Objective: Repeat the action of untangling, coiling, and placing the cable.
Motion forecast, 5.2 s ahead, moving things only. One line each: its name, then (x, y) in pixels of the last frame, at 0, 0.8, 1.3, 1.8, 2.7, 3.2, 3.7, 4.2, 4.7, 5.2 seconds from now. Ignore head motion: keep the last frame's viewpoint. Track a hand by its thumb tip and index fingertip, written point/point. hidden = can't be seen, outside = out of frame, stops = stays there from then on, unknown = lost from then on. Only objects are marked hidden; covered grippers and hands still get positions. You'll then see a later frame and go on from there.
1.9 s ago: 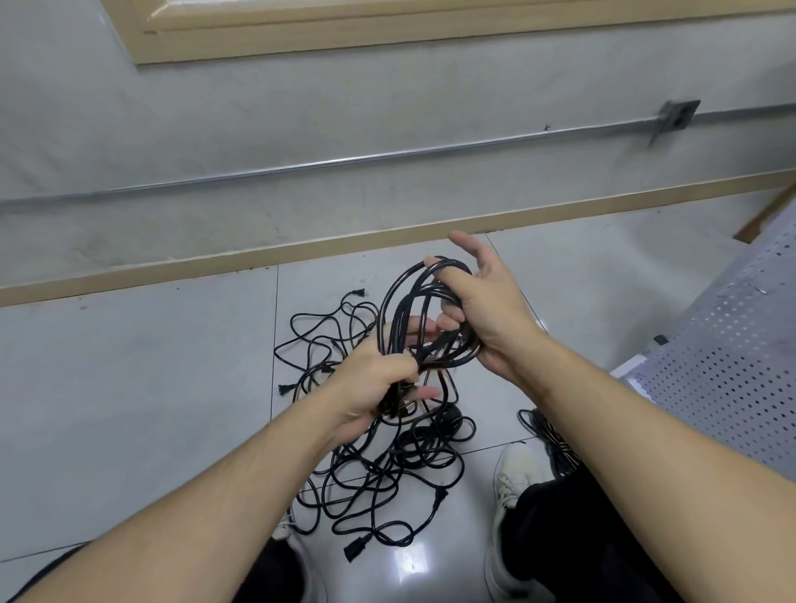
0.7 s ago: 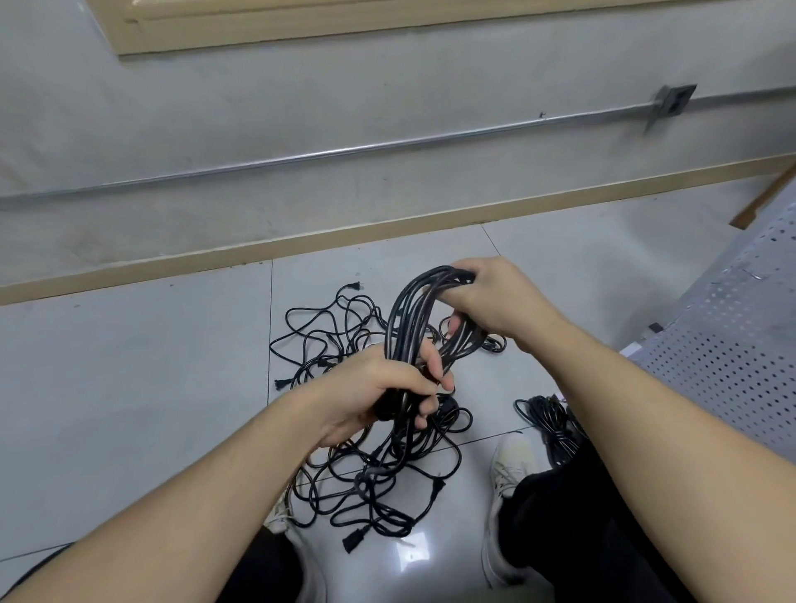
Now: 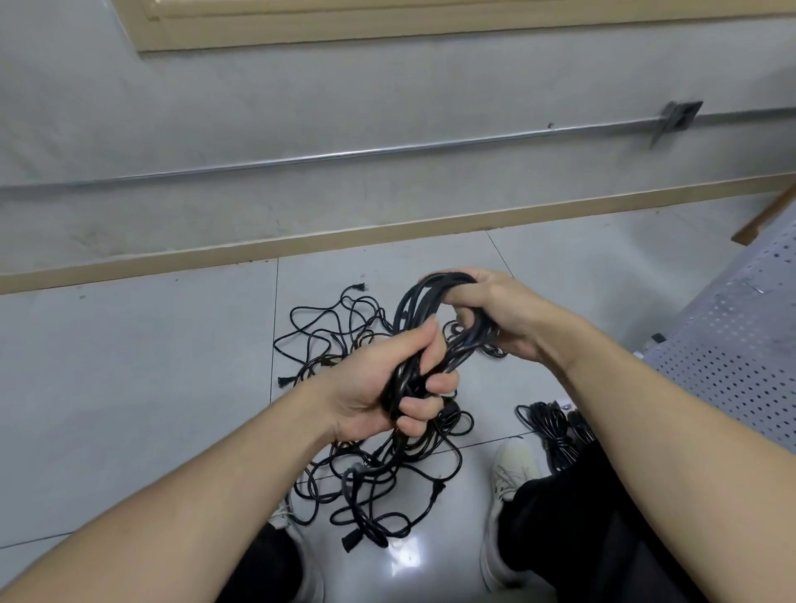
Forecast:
thick black power cable: (429, 342) (283, 267) (407, 313) (372, 301) (347, 296) (388, 306) (401, 313) (404, 310) (390, 295) (292, 258)
left hand: (444, 322)/(427, 369) (311, 265)/(316, 296) (437, 318)/(404, 374) (386, 305)/(358, 346) (346, 268)/(335, 323) (396, 301)/(377, 353) (424, 314)/(410, 374) (429, 316)/(422, 362) (422, 291)/(434, 304) (317, 237)/(326, 231)
right hand: (436, 299)/(419, 288) (394, 369)/(435, 369) (421, 315)/(451, 316) (452, 340)/(439, 305) (372, 333)/(382, 351) (472, 273)/(463, 286) (413, 270)/(422, 296) (430, 266)/(432, 302) (423, 254)/(396, 296) (358, 355)/(383, 382)

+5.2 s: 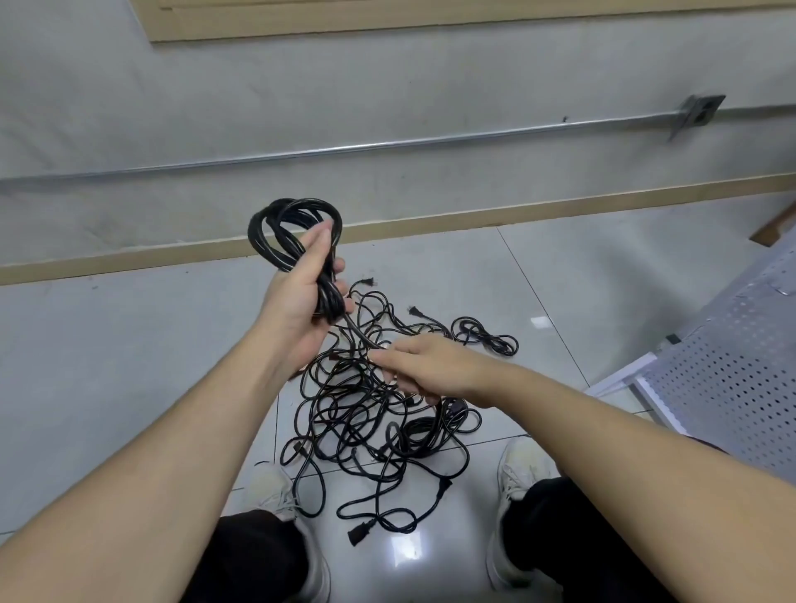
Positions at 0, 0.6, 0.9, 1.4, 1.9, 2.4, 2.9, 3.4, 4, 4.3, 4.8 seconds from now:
thick black power cable: (305, 252) (266, 244) (370, 277) (397, 298) (413, 307) (421, 316) (439, 323) (443, 327) (442, 329) (391, 283) (276, 253)
left hand: (330, 231)/(339, 225) (296, 257)/(300, 264) (398, 277)/(392, 321) (419, 329)/(412, 340) (419, 317)/(405, 344) (451, 342)/(433, 337) (438, 356)/(433, 352) (466, 348)/(462, 354) (462, 372)/(493, 346) (422, 311)/(439, 277) (315, 271)/(328, 257)
right hand: (370, 351)/(395, 379) (400, 345)/(442, 360) (444, 283)/(433, 295) (424, 281)/(452, 294) (458, 244)/(444, 254) (422, 259)/(445, 282) (445, 246)/(479, 269) (458, 242)/(483, 270) (475, 231)/(483, 282) (424, 315)/(408, 352) (390, 376)/(436, 391)

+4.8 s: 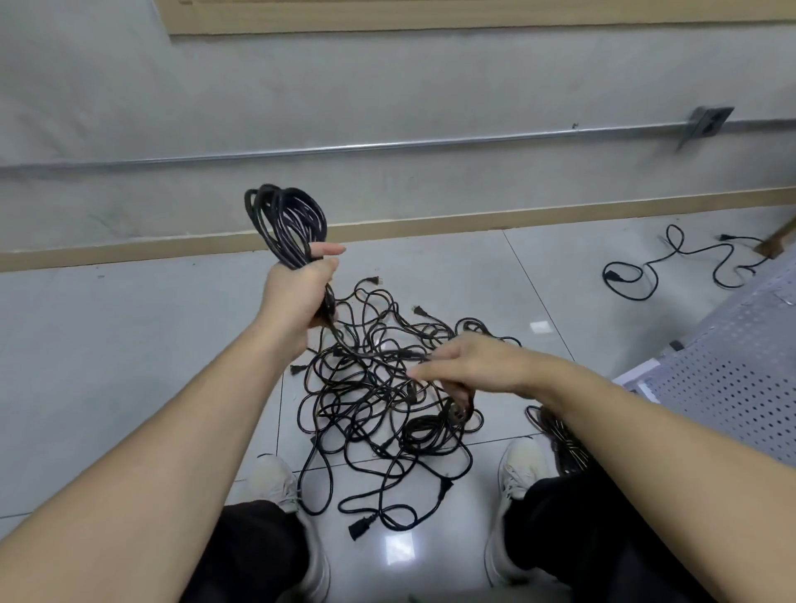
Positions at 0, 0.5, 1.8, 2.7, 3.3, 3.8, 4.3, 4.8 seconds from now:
thick black power cable: (296, 245) (407, 284) (443, 320) (352, 260) (329, 249) (410, 284) (387, 286) (423, 305)
left hand: (331, 264)/(345, 251) (423, 270)/(436, 324) (442, 366)/(473, 374) (392, 291)/(404, 285) (368, 270)/(384, 262) (421, 261)/(431, 305) (405, 307)/(401, 331) (439, 330)/(446, 357)
right hand: (404, 370)/(448, 385) (447, 289)/(459, 295) (499, 227)/(470, 292) (409, 320)/(415, 381) (443, 295)/(432, 300) (429, 302)/(427, 312) (460, 302)/(487, 327) (456, 246)/(468, 261)

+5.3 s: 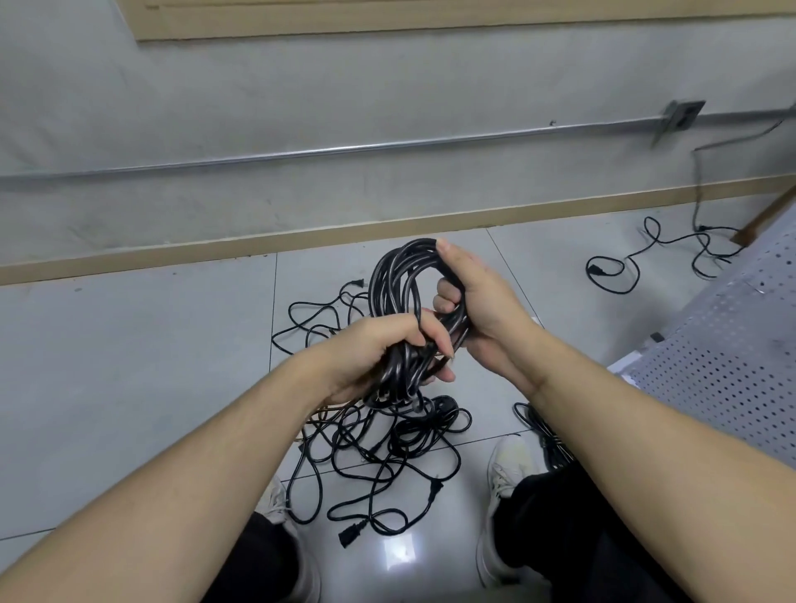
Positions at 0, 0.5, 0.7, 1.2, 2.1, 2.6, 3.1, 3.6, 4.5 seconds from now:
thick black power cable: (408, 317) (371, 276) (322, 262) (362, 294) (394, 317) (399, 324) (409, 328) (343, 268) (322, 268)
left hand: (422, 343)/(451, 356) (390, 300)/(411, 293) (356, 272)/(371, 271) (387, 304)/(393, 319) (413, 332)/(401, 364) (426, 338)/(407, 368) (442, 339)/(449, 361) (366, 254)/(380, 235) (347, 289)/(373, 273)
right hand: (435, 242)/(431, 255) (398, 313)/(392, 358) (386, 354)/(415, 399) (406, 308)/(400, 318) (427, 282)/(442, 281) (418, 264)/(426, 252) (447, 232)/(426, 269) (396, 375)/(347, 361) (430, 285)/(445, 292)

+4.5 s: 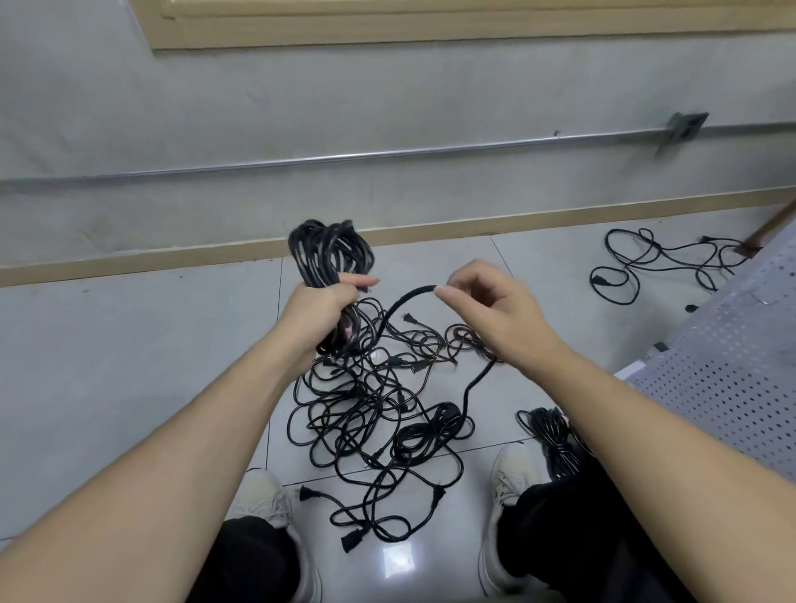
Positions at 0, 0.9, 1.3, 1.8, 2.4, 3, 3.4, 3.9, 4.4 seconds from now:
thick black power cable: (332, 274) (402, 323) (415, 320) (410, 318) (432, 327) (445, 337) (426, 321) (335, 269) (401, 323)
left hand: (355, 295)/(381, 279) (429, 334)/(449, 345) (427, 338)/(459, 344) (427, 329)/(438, 331) (442, 332)/(434, 316) (470, 362)/(483, 367) (461, 347)/(458, 355) (366, 291)/(359, 298) (422, 356)/(403, 330)
right hand: (437, 291)/(453, 299) (420, 325)/(440, 305) (436, 272)/(456, 279) (426, 255)/(434, 250) (449, 255)/(459, 262) (465, 250)/(466, 258) (482, 233)/(420, 262) (395, 372)/(423, 382) (435, 336)/(478, 329)

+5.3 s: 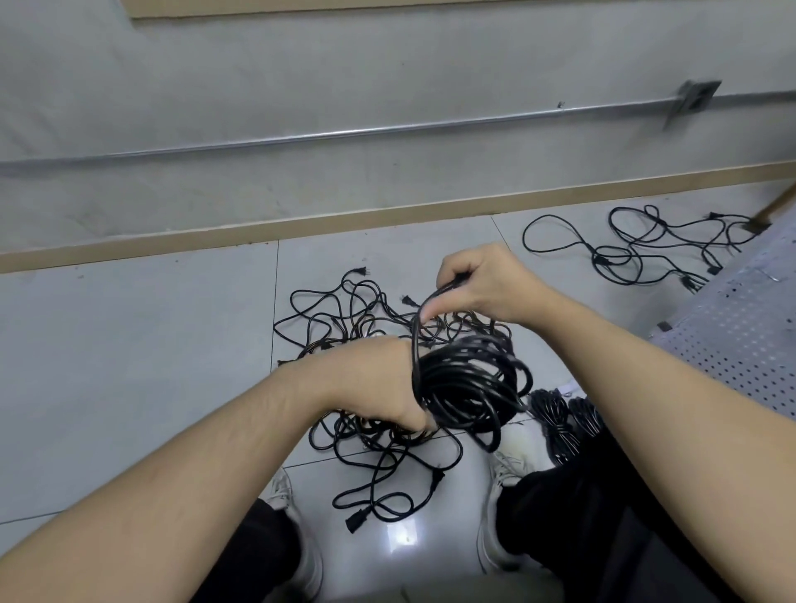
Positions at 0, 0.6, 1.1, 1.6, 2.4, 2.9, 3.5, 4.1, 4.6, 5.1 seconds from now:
thick black power cable: (454, 388) (376, 278) (397, 332) (457, 395) (346, 302) (436, 382) (428, 318) (398, 287) (402, 303) (407, 305)
left hand: (438, 421)/(426, 392) (393, 279)/(377, 280) (378, 300)/(366, 331) (453, 362)/(410, 391) (312, 276)/(316, 308) (414, 339)/(396, 368) (429, 304)/(408, 297) (383, 266)/(407, 296) (392, 281)/(399, 305) (399, 279)/(395, 305)
right hand: (419, 316)/(447, 302) (393, 328)/(413, 362) (408, 299)/(433, 321) (428, 284)/(441, 298) (415, 335)/(436, 340) (433, 310)/(449, 311) (442, 301)/(443, 302) (438, 254)/(433, 252) (425, 306)/(429, 312) (417, 319)/(411, 294)

